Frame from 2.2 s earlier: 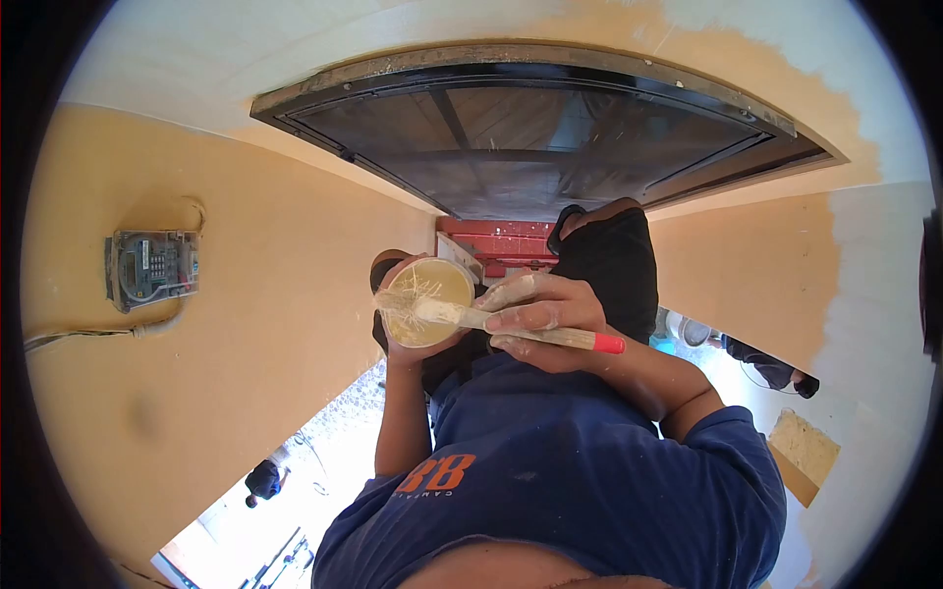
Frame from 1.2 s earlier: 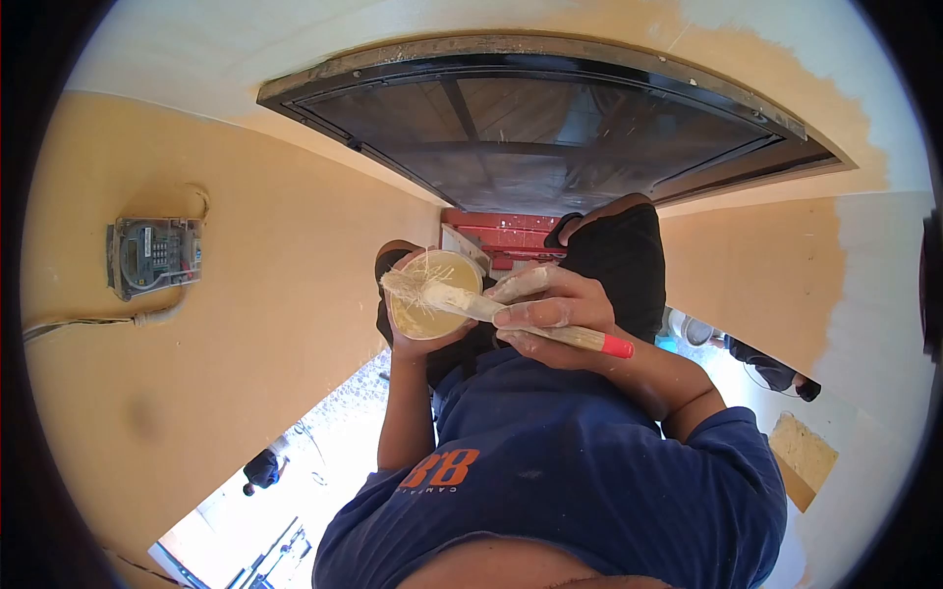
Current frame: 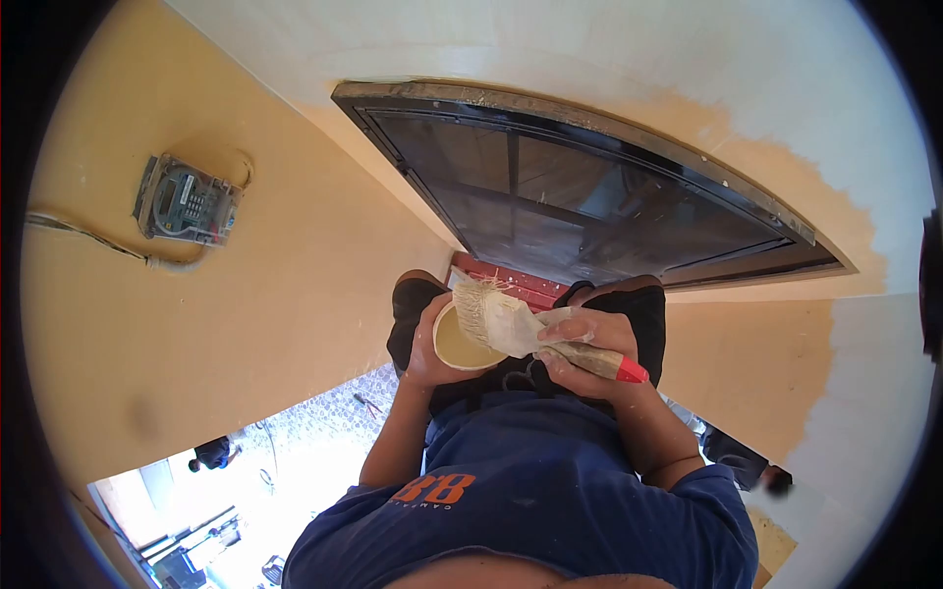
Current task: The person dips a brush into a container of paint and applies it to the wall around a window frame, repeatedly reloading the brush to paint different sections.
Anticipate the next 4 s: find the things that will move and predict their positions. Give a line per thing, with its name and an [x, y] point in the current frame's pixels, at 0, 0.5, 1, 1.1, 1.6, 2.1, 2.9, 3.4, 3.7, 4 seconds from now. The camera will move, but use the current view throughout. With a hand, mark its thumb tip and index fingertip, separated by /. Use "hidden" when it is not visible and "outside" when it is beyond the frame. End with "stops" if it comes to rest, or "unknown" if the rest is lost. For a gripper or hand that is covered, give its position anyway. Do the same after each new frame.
paintbrush with red-tipped handle: [536, 334] [538, 316] [611, 207] [624, 177] [580, 133] [615, 149] [646, 166] [694, 182] [615, 144] [715, 179]
round plastic paint container: [471, 334] [466, 318] [465, 312] [461, 315] [449, 316] [438, 318] [448, 316] [475, 315] [484, 315] [492, 317]
left hand: [496, 362]/[456, 294] [492, 355]/[447, 275] stops
right hand: [542, 359]/[545, 336] [540, 345]/[549, 331] [614, 230]/[629, 213] [621, 195]/[638, 178] [572, 147]/[576, 130] [602, 157]/[613, 141] [636, 176]/[647, 160] [682, 184]/[689, 173] [618, 161]/[621, 150] [705, 186]/[713, 178]

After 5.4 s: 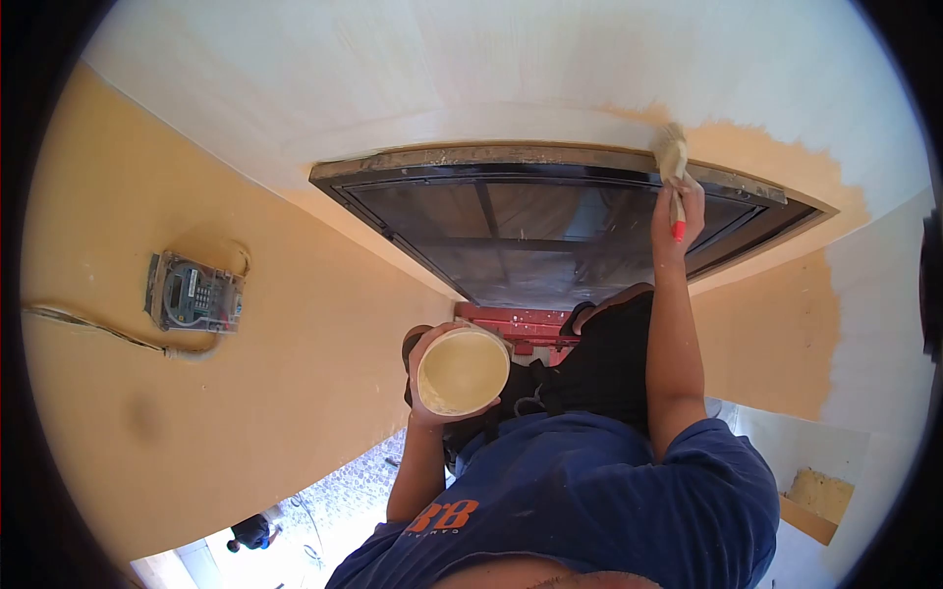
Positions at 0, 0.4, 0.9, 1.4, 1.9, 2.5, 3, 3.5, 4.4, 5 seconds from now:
paintbrush with red-tipped handle: [673, 178] [604, 152] [694, 184] [625, 163] [683, 180] [703, 175] [527, 161] [712, 176] [685, 163] [734, 184]
round plastic paint container: [463, 373] [487, 363] [511, 368] [542, 375] [529, 372] [515, 366] [477, 379] [471, 372] [506, 371] [506, 375]
left hand: [498, 404]/[444, 328] [521, 401]/[482, 315] [542, 408]/[509, 317] [580, 398]/[554, 323] [559, 388]/[536, 323] [507, 347]/[510, 315] [514, 405]/[476, 322] [484, 375]/[460, 324] [499, 365]/[485, 316] [509, 397]/[480, 325]
right hand: [664, 186]/[669, 178] [597, 165]/[598, 156] [685, 188]/[691, 181] [619, 176]/[622, 170] [674, 185]/[679, 178] [687, 179]/[691, 171] [524, 165]/[524, 163] [703, 182]/[709, 177] [677, 166]/[681, 159] [727, 182]/[730, 177]

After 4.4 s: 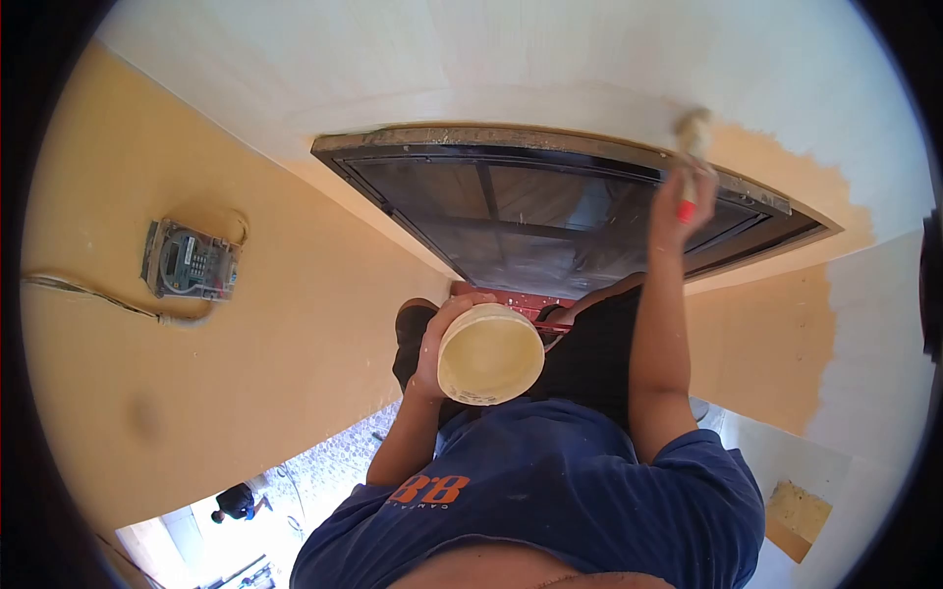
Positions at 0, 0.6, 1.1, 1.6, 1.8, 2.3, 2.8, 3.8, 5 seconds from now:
paintbrush with red-tipped handle: [690, 162] [739, 189] [603, 166] [711, 186] [632, 172] [753, 207] [682, 173] [774, 211] [666, 171]
round plastic paint container: [491, 355] [490, 359] [497, 358] [512, 357] [525, 356] [534, 360] [578, 351] [555, 342] [487, 348]
left hand: [484, 348]/[474, 298] [491, 382]/[468, 307] [491, 341]/[488, 301] [508, 340]/[508, 302] [526, 325]/[535, 298] [522, 329]/[538, 307] [580, 321]/[586, 296] [545, 304]/[565, 286] [477, 357]/[464, 300]
right hand: [681, 165]/[685, 157] [732, 186]/[735, 181] [598, 174]/[595, 166] [703, 189]/[708, 183] [628, 175]/[631, 164] [746, 205]/[751, 201] [675, 183]/[677, 175] [771, 211]/[775, 208] [649, 165]/[650, 159]

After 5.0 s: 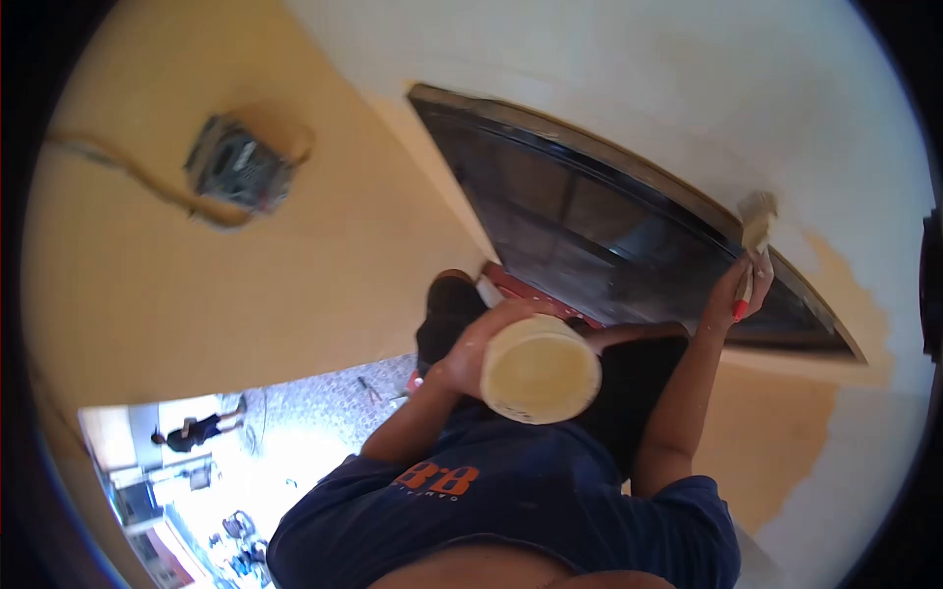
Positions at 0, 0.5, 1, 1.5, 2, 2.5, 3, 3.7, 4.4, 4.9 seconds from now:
paintbrush with red-tipped handle: [751, 256] [805, 297] [775, 259] [844, 347] [804, 274] [804, 272] [833, 324] [823, 323] [786, 289] [814, 308]
round plastic paint container: [541, 370] [594, 374] [638, 385] [623, 387] [624, 398] [600, 399] [616, 400] [623, 410] [635, 410] [626, 409]
left hand: [527, 375]/[534, 315] [605, 332]/[623, 326] [659, 361]/[663, 340] [628, 354]/[648, 342] [631, 365]/[652, 354] [616, 349]/[633, 348] [634, 360]/[651, 348] [624, 375]/[649, 348] [649, 433]/[658, 360] [629, 382]/[656, 361]
right hand: [739, 244]/[742, 239] [802, 296]/[803, 292] [767, 264]/[772, 259] [841, 349]/[847, 346] [798, 278]/[806, 271] [796, 272]/[810, 266] [827, 321]/[836, 315] [820, 324]/[828, 318] [781, 293]/[791, 284] [808, 307]/[819, 307]

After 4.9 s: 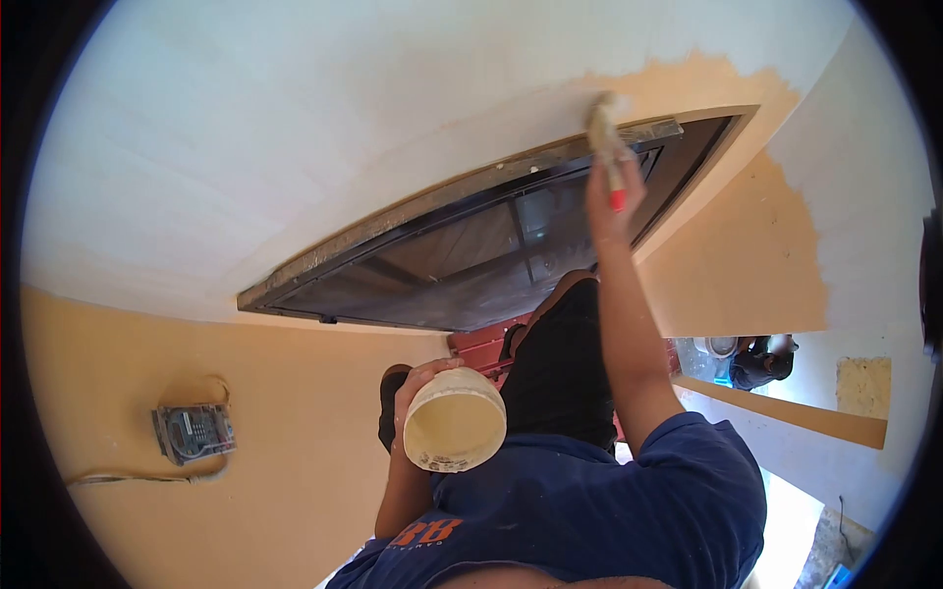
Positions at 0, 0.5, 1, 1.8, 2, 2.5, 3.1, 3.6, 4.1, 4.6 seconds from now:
paintbrush with red-tipped handle: [607, 149] [677, 130] [523, 172] [566, 132] [651, 115] [703, 125] [642, 112] [497, 188] [676, 142] [579, 159]
round plastic paint container: [454, 421] [456, 418] [465, 408] [445, 419] [441, 423] [447, 424] [473, 411] [458, 417] [432, 422] [446, 414]
left hand: [443, 399]/[440, 371] [443, 386]/[445, 367] [476, 402]/[451, 346] [432, 401]/[428, 366] [430, 407]/[424, 372] [436, 405]/[445, 371] [446, 363]/[473, 351] [454, 394]/[456, 359] [455, 446]/[423, 367] [432, 394]/[427, 358]
right hand: [601, 155]/[611, 141] [675, 134]/[680, 124] [518, 183]/[517, 168] [564, 144]/[568, 126] [640, 120]/[647, 105] [692, 127]/[697, 118] [639, 120]/[641, 108] [494, 200]/[492, 183] [667, 147]/[675, 140] [576, 164]/[576, 149]

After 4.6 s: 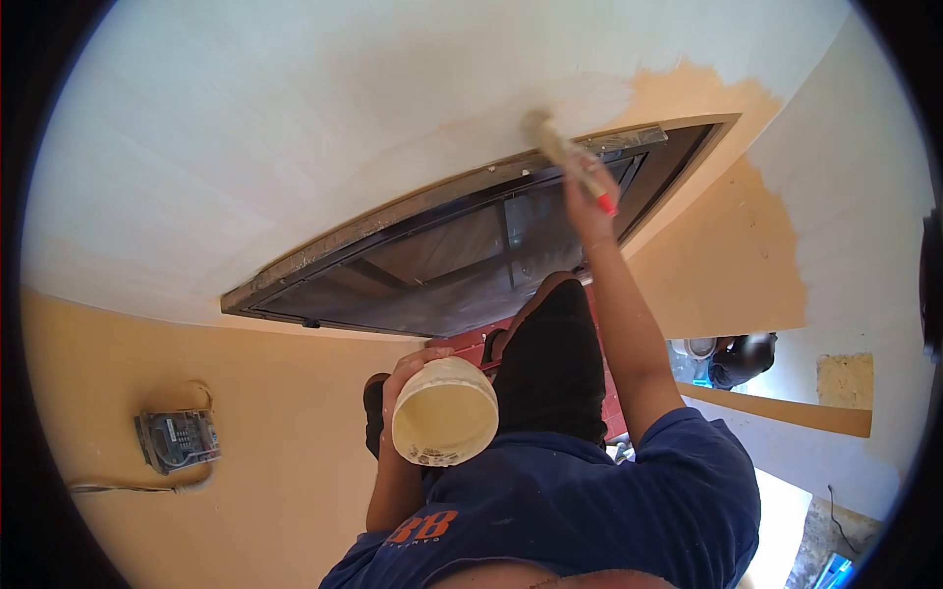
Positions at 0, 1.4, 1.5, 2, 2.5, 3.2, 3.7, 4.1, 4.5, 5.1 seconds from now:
paintbrush with red-tipped handle: [572, 162] [605, 169] [594, 168] [588, 167] [648, 132] [687, 131] [275, 309] [346, 238] [573, 230] [562, 224]
round plastic paint container: [445, 412] [458, 424] [460, 424] [459, 419] [456, 419] [428, 436] [358, 476] [334, 475] [350, 440] [304, 431]
left hand: [431, 392]/[425, 355] [440, 402]/[437, 367] [445, 405]/[439, 367] [446, 401]/[440, 365] [448, 403]/[447, 372] [434, 469]/[403, 396] [388, 495]/[319, 451] [357, 488]/[298, 455] [369, 465]/[319, 413] [286, 412]/[294, 392]
right hand: [569, 166]/[569, 152] [601, 175]/[609, 164] [590, 174]/[597, 162] [583, 176]/[586, 162] [642, 140]/[650, 130] [682, 130]/[688, 132] [277, 309]/[270, 301] [344, 243]/[342, 234] [568, 235]/[583, 225] [562, 236]/[584, 218]

